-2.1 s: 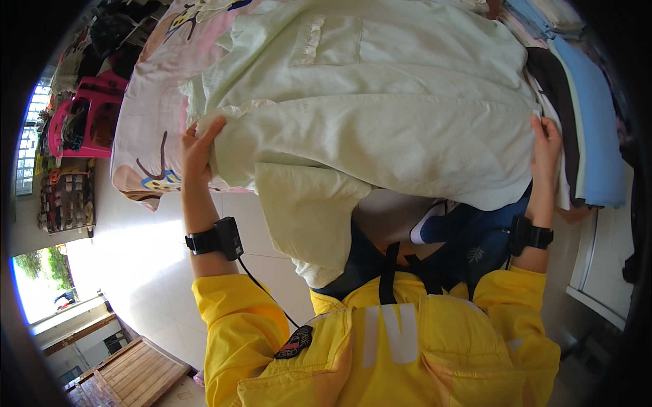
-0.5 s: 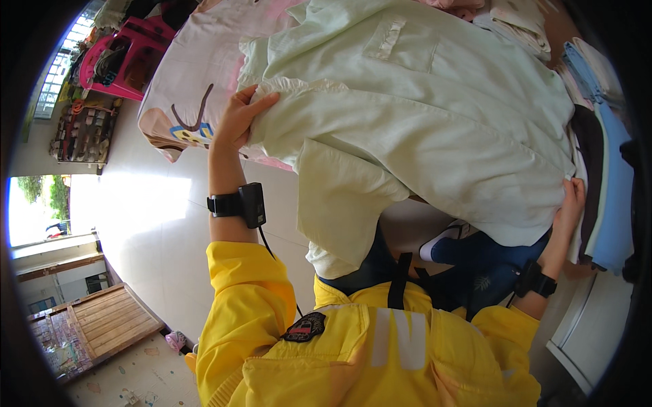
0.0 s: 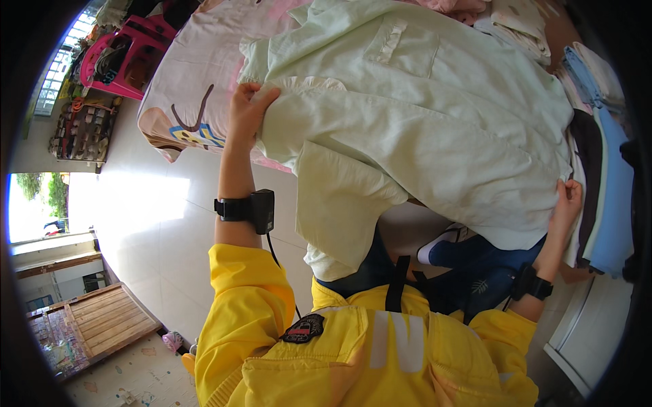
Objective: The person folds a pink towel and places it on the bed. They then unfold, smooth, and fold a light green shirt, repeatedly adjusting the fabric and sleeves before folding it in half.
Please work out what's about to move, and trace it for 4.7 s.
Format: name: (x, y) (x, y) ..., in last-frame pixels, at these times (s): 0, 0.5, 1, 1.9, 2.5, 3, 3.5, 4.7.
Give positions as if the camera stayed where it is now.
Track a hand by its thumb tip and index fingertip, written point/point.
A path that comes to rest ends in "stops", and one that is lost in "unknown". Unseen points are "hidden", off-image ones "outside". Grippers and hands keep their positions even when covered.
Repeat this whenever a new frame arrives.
light green shirt: (402, 132) (410, 126) (431, 126) (444, 167) (450, 159) (443, 154) (448, 162) (269, 338)
left hand: (276, 88)/(263, 88) (287, 82)/(271, 61) (382, 195)/(384, 168) (357, 201)/(380, 206) (346, 223)/(361, 227) (353, 222)/(372, 219) (260, 222)/(285, 212) unknown
right hand: (560, 180)/(563, 183) (558, 172)/(567, 166) (409, 171)/(403, 146) (426, 273)/(421, 271) (404, 235)/(405, 232) (396, 208)/(401, 198) (395, 231)/(396, 229) (462, 361)/(463, 331)

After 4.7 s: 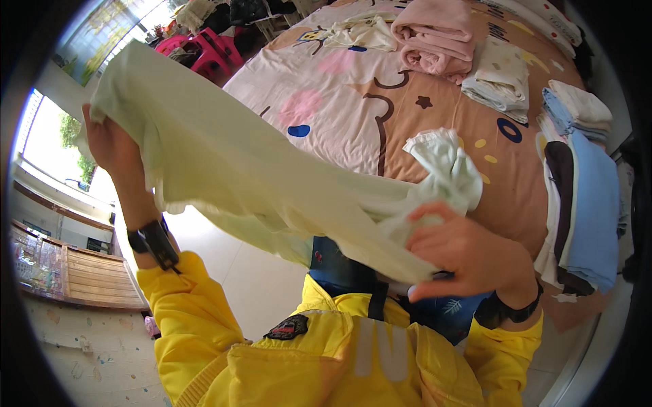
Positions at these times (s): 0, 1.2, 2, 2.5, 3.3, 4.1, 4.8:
light green shirt: (275, 178) (292, 121) (341, 135) (327, 135) (296, 126) (316, 161) (289, 175)
right hand: (412, 303)/(412, 271) (430, 147)/(423, 94) (518, 90)/(518, 67) (494, 162)/(489, 140) (397, 218)/(394, 179) (419, 325)/(413, 310) (412, 284)/(412, 272)

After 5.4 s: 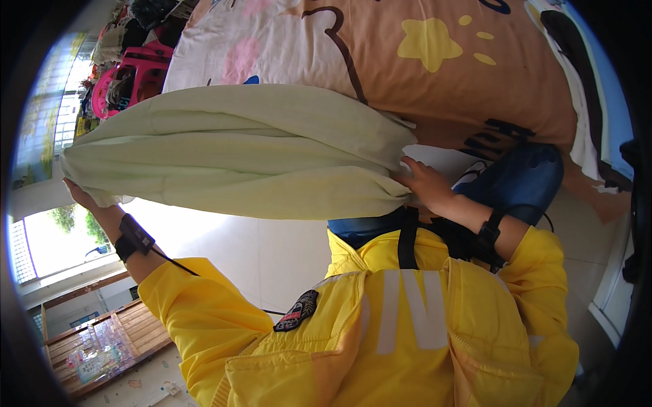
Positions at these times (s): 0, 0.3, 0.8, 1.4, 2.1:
light green shirt: (250, 151) (249, 151) (261, 148) (301, 136) (304, 139)
left hand: (68, 178)/(76, 157) (71, 180)/(78, 158) (81, 186)/(89, 164) (98, 184)/(111, 167) (133, 168)/(135, 177)
right hand: (413, 196)/(397, 179) (400, 184)/(387, 168) (450, 159)/(442, 147) (515, 121)/(505, 113) (563, 95)/(565, 87)

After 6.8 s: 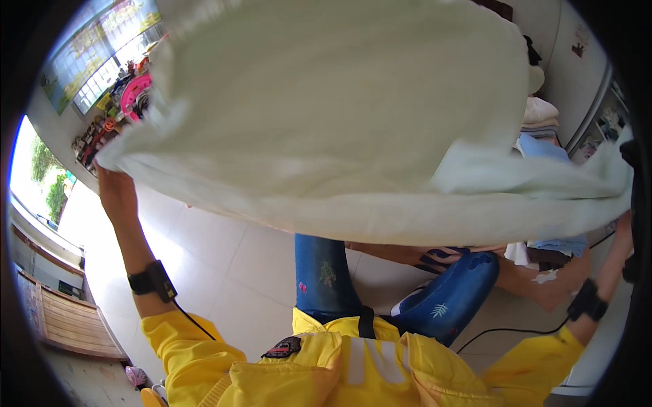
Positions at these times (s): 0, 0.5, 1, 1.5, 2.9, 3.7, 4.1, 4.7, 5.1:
light green shirt: (346, 127) (363, 186) (365, 63) (365, 217) (384, 209) (386, 216) (380, 199) stops
left hand: (104, 162)/(110, 150) (177, 90)/(193, 90) (106, 131)/(109, 114) (207, 279)/(211, 282) (326, 251)/(319, 239) (322, 242)/(323, 223) (310, 210)/(297, 198) (311, 222)/(302, 209) (324, 241)/(322, 217)

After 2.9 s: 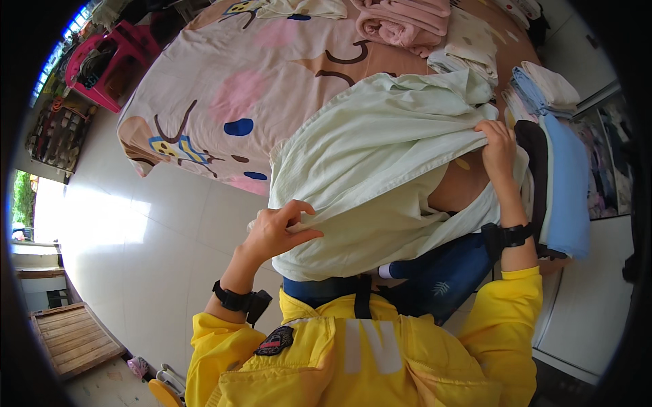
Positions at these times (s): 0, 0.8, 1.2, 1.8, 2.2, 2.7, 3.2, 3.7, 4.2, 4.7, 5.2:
light green shirt: (387, 178) (381, 175) (381, 162) (386, 159) (387, 159) (383, 170) (371, 178) (379, 174) (360, 174) (362, 172) (375, 161)
left hand: (315, 231)/(306, 218) (310, 222)/(310, 198) (289, 172)/(269, 156) (291, 188)/(277, 171) (310, 215)/(306, 188) (316, 256)/(318, 232) (324, 250)/(316, 225) (253, 232)/(259, 233) (234, 220)/(237, 230) (263, 215)/(250, 200) (298, 192)/(283, 152)
right hand: (490, 133)/(481, 129) (467, 122)/(472, 103) (458, 27)/(458, 18) (480, 79)/(478, 72) (472, 46)/(465, 34) (505, 166)/(494, 141) (575, 118)/(569, 103) (521, 71)/(512, 63) (435, 51)/(432, 50) (430, 69)/(420, 59) (518, 87)/(517, 80)

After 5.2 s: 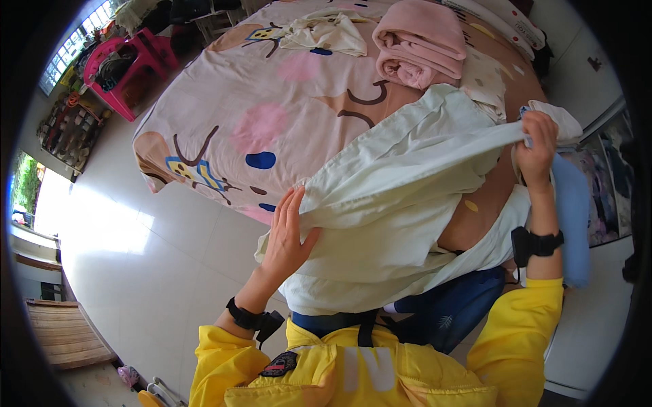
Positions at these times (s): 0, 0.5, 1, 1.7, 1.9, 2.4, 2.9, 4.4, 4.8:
light green shirt: (392, 203) (418, 210) (422, 224) (400, 200) (386, 202) (395, 201) (393, 205) stops
left hand: (314, 228)/(304, 189) (321, 275)/(328, 263) (335, 326)/(345, 308) (292, 251)/(291, 241) (296, 245)/(290, 235) (281, 240)/(279, 230) (272, 244)/(273, 234) (299, 216)/(304, 214) (301, 224)/(306, 232)
right hand: (525, 130)/(525, 125) (583, 226)/(584, 220) (590, 262)/(588, 264) (489, 75)/(491, 68) (459, 89)/(461, 83) (478, 73)/(483, 66) (475, 108)/(477, 99) (497, 128)/(500, 126) (504, 92)/(503, 96)

